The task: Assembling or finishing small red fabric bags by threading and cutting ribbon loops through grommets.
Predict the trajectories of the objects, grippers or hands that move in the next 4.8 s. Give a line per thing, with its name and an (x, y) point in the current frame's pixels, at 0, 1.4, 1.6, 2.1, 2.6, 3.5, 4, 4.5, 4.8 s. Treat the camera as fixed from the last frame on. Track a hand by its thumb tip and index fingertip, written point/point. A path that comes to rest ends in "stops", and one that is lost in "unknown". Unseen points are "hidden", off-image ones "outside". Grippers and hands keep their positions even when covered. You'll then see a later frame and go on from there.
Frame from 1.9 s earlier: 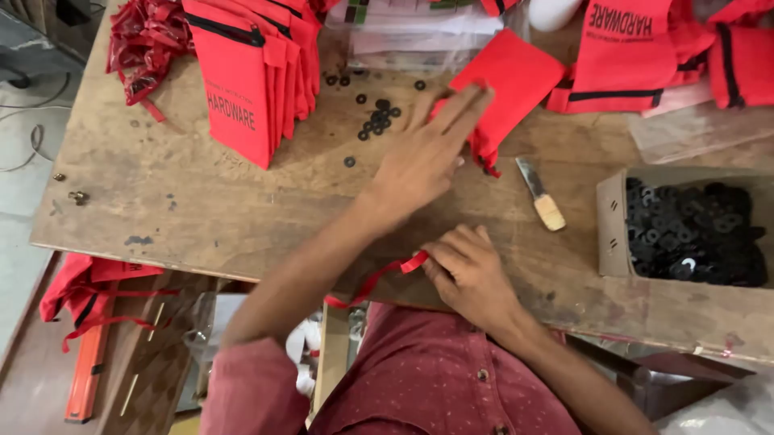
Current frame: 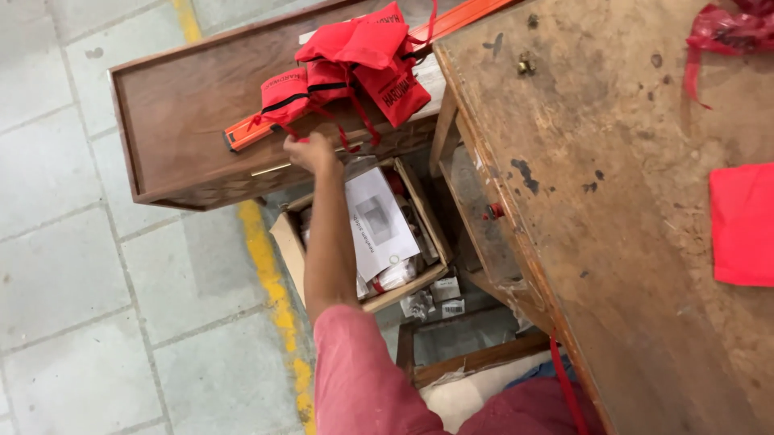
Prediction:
left hand: (319, 132)/(298, 126) outside outside outside outside outside outside outside outside

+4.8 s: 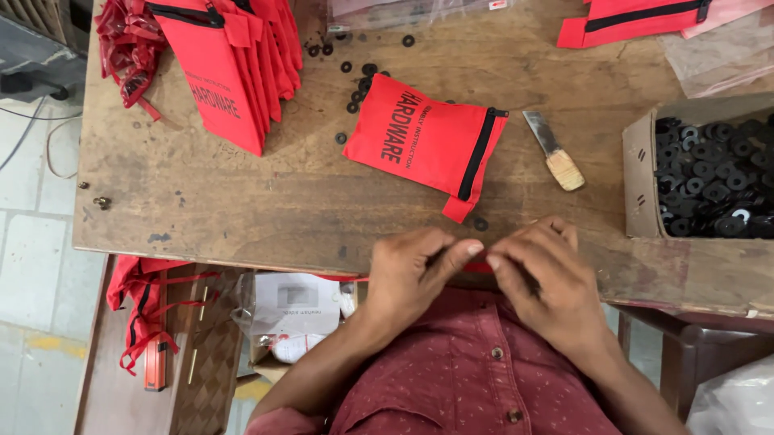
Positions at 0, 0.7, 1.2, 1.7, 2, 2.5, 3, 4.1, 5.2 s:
red zippered HARDWARE pouch: (424, 138) (423, 136) (423, 135) (424, 135) (425, 135) (423, 136) (417, 140) (403, 141) (456, 254)
long red ribbon: (479, 263) (472, 251) (468, 250) (463, 250) (454, 253) (450, 258) (439, 247) (449, 198) (282, 297)
left hand: (470, 244)/(455, 245) (459, 213)/(464, 191) (457, 207)/(459, 192) (457, 210)/(460, 192) (457, 211)/(460, 193) (440, 206)/(440, 201) (429, 214)/(436, 208) (435, 220)/(454, 218) (457, 229)/(468, 209)
right hand: (493, 257)/(499, 248) (513, 228)/(516, 221) (494, 223)/(498, 212) (481, 220)/(486, 205) (475, 221)/(499, 188) (464, 225)/(471, 188) (453, 229)/(448, 204) (472, 170)/(468, 159) (467, 217)/(449, 199)

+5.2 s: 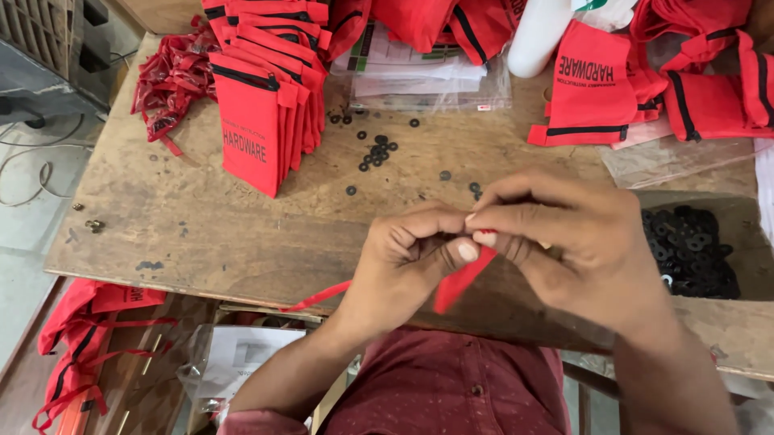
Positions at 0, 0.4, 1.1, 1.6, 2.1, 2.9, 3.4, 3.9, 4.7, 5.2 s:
red zippered HARDWARE pouch: (466, 275) (504, 256) (497, 274) (525, 257) (515, 225) (494, 245) (500, 255) (499, 245) (492, 260) (525, 226)
long red ribbon: (327, 294) (323, 282) (330, 297) (431, 281) (327, 305) (327, 281) (328, 289) (329, 283) (330, 302) (335, 301)
left hand: (471, 249)/(480, 234) (469, 240)/(466, 224) (468, 239)/(469, 226) (466, 238)/(477, 245) (477, 250)/(487, 244) (497, 255)/(497, 234) (480, 249)/(486, 234) (479, 247)/(475, 231) (473, 247)/(487, 245) (489, 256)/(504, 248)
right hand: (482, 235)/(471, 217) (491, 217)/(484, 201) (485, 229)/(472, 230) (500, 256)/(519, 214) (530, 226)/(536, 214) (502, 235)/(509, 227) (505, 241)/(509, 207) (503, 252)/(492, 223) (505, 244)/(511, 228) (520, 250)/(529, 234)

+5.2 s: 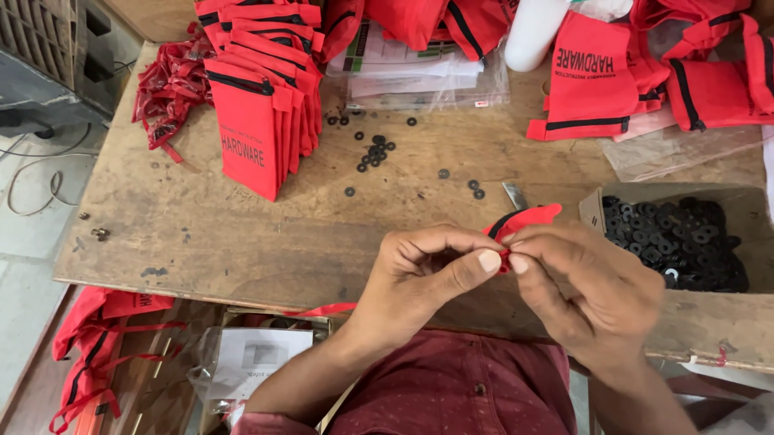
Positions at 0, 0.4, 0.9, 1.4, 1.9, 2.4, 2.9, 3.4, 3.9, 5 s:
red zippered HARDWARE pouch: (520, 230) (515, 232) (510, 229) (489, 241) (481, 230) (444, 71) (452, 113) stops
long red ribbon: (329, 309) (329, 308) (335, 301) (337, 293) (330, 295) (430, 241) (445, 250) (453, 257) (466, 277) (458, 274)
small knife with pale wooden handle: (516, 197) (516, 197) (516, 197) (516, 197) (516, 197) (516, 197) (533, 209) (486, 276) (476, 302) (494, 276)
left hand: (484, 261)/(499, 253) (482, 257)/(500, 258) (480, 261)/(495, 260) (482, 245)/(484, 236) (484, 280)/(483, 265) (417, 269)/(422, 264) (436, 293)/(447, 269) (448, 296)/(461, 250) (463, 326)/(472, 248) (455, 278)/(449, 271)
right hand: (516, 254)/(525, 238) (532, 255)/(532, 241) (543, 238)/(545, 242) (526, 283)/(524, 283) (515, 275)/(487, 235) (497, 140)/(479, 110) (539, 234)/(545, 228) (508, 291)/(496, 268) (493, 309)/(479, 289) (512, 282)/(505, 276)

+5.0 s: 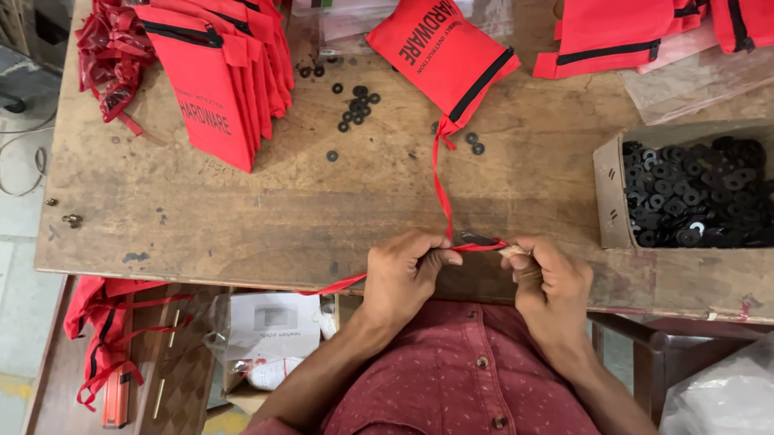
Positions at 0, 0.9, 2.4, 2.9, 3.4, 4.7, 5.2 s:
red zippered HARDWARE pouch: (441, 54) (441, 54) outside (116, 299) (113, 288) stops
red zippered HARDWARE pouch: hidden hidden hidden hidden hidden outside (504, 122)
long red ribbon: (457, 247) (452, 235) hidden hidden (439, 268) (510, 261) (489, 279)
small knife with pale wooden handle: (498, 247) (564, 189) stops
left hand: (454, 251)/(447, 244) (459, 263)/(439, 193) outside (166, 253)/(163, 251) (123, 301)/(111, 295) (491, 252)/(493, 245) (472, 283)/(475, 273)
right hand: (518, 251)/(510, 245) (478, 263)/(468, 239) unknown

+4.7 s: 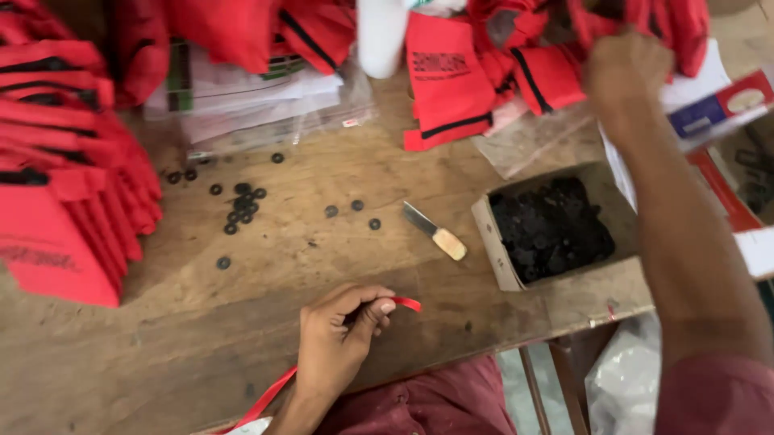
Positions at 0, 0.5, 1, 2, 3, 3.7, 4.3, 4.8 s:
red zippered HARDWARE pouch: (617, 22) (352, 186) (310, 248) (310, 248) (328, 251) (344, 244) stops
long red ribbon: (405, 303) (386, 328) (365, 296) (388, 337) (384, 349) (409, 354) stops
left hand: (386, 299)/(387, 292) (371, 337)/(373, 325) (361, 324)/(348, 302) (376, 355)/(378, 334) (362, 319)/(337, 343) (385, 313)/(388, 286) (385, 310)/(388, 295) (384, 313)/(387, 296)
right hand: (595, 68)/(608, 55) (441, 192)/(420, 167) (392, 301)/(376, 277) (396, 348)/(395, 331) (405, 340)/(406, 330) (430, 313)/(426, 305) (427, 317)/(424, 307) (418, 317)/(415, 304)

